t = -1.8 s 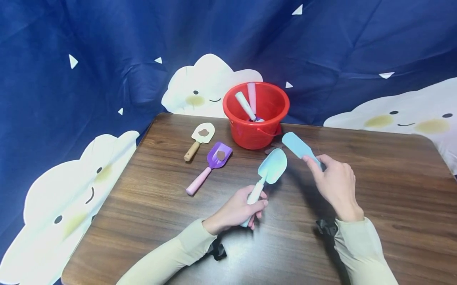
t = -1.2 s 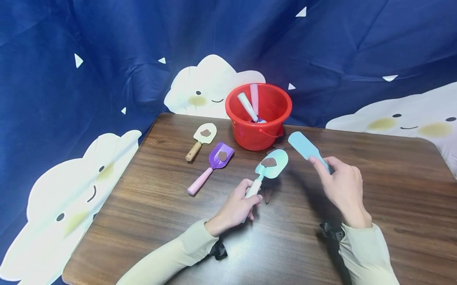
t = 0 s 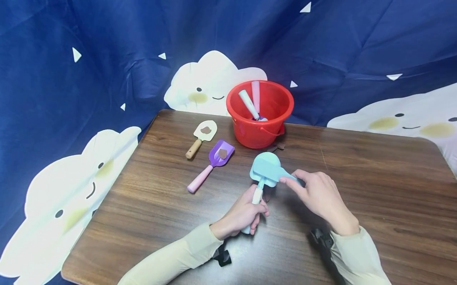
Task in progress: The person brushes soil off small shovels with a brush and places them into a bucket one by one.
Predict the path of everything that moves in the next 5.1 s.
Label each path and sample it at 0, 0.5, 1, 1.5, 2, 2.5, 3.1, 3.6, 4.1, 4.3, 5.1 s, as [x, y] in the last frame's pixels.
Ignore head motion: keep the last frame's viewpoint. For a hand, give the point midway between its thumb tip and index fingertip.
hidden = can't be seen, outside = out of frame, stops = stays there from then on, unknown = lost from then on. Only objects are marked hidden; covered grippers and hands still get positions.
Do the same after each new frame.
light blue brush: [276, 173] [276, 167] [283, 156] [267, 174] [270, 170] [289, 154] [276, 174] [291, 151] [267, 173] [267, 175] [278, 167]
left hand: [271, 205] [270, 207] [269, 203] [272, 197] [272, 200] [276, 203] [267, 195] [272, 200] stops
right hand: [290, 181] [293, 175] [296, 165] [283, 183] [285, 178] [303, 165] [291, 185] [302, 164] [287, 182] [286, 183] [296, 179]

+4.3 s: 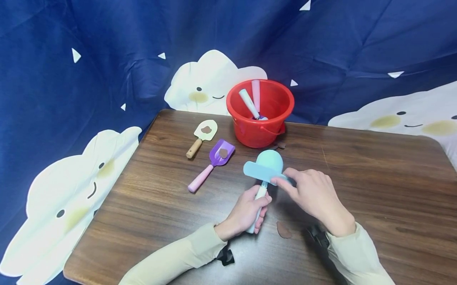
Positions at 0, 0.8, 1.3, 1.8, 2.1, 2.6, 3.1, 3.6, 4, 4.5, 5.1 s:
light blue shovel with white handle: [264, 184] [263, 181] [262, 180] [264, 182] [265, 183] [267, 185] [260, 180] [256, 178] [262, 183] [264, 184] [268, 189]
light blue brush: [267, 174] [278, 166] [284, 166] [281, 162] [268, 172] [284, 157] [278, 164] [276, 171] [289, 153] [268, 174] [287, 157]
left hand: [276, 200] [274, 197] [271, 198] [275, 199] [275, 198] [276, 203] [272, 194] [268, 191] [273, 198] [275, 199] [277, 206]
right hand: [287, 182] [296, 178] [299, 176] [296, 171] [285, 182] [298, 165] [293, 173] [292, 179] [301, 164] [286, 182] [300, 163]

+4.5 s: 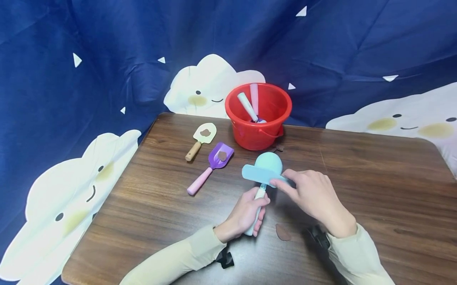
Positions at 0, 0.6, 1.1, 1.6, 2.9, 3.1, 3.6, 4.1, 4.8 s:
light blue shovel with white handle: [263, 186] [266, 191] [259, 183] [260, 185] [263, 182] [264, 182] [267, 176] [264, 137] [255, 118]
light blue brush: [266, 177] [285, 159] [275, 173] [288, 161] [288, 160] [292, 157] [298, 167] [291, 165] [292, 165]
left hand: [274, 201] [275, 208] [270, 197] [269, 200] [269, 202] [270, 202] [271, 194] [260, 147] [251, 128]
right hand: [285, 184] [298, 165] [291, 181] [301, 170] [298, 172] [302, 169] [303, 173] stops

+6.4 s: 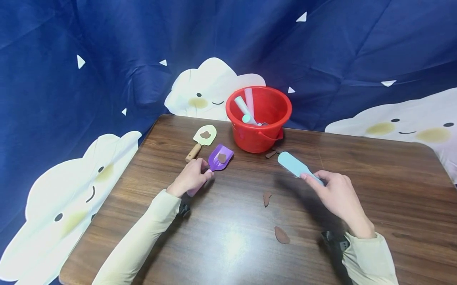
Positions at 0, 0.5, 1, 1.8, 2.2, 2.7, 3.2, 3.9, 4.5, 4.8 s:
light blue brush: [298, 168] [300, 169] [299, 170] [295, 172] [286, 174] [273, 178] [268, 180] [279, 169] [272, 181] [282, 169]
purple shovel with pink handle: [213, 169] [213, 169] [213, 167] [222, 168] [234, 176] [247, 185] [249, 186] [252, 190] [254, 190] [254, 194]
brown soil piece: [221, 158] [222, 158] [222, 156] [231, 155] [243, 162] [253, 169] [257, 167] [261, 171] [265, 169] [266, 167]
left hand: [215, 170] [213, 179] [216, 173] [229, 177] [241, 187] [256, 201] [257, 203] [260, 207] [259, 209] [259, 213]
right hand: [311, 179] [313, 180] [312, 181] [308, 183] [298, 183] [286, 187] [281, 189] [291, 177] [287, 189] [296, 178]

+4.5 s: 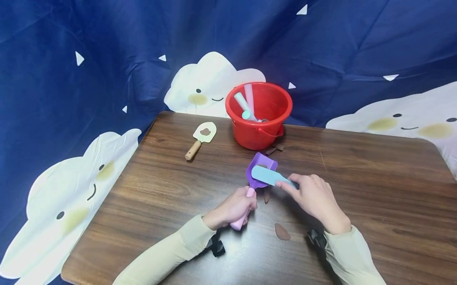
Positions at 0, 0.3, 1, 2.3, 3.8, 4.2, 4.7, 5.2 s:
light blue brush: [272, 177] [283, 165] [270, 179] [268, 179] [284, 159] [270, 179] [286, 160] [269, 179]
right hand: [287, 186] [296, 174] [286, 188] [284, 188] [295, 170] [285, 191] [299, 169] [285, 189]

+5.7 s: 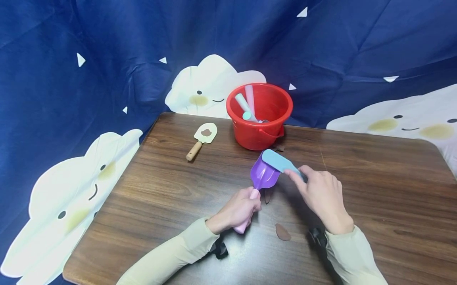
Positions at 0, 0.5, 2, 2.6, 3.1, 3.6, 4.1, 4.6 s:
light blue brush: [282, 164] [270, 184] [274, 181] [289, 161] [301, 161] [306, 158] [301, 159] [270, 180]
left hand: [263, 206] [261, 201] [260, 204] [259, 205] [261, 201] [257, 193] [257, 192] [259, 195]
right hand: [298, 175] [288, 193] [291, 192] [304, 172] [315, 170] [320, 167] [315, 169] [287, 189]

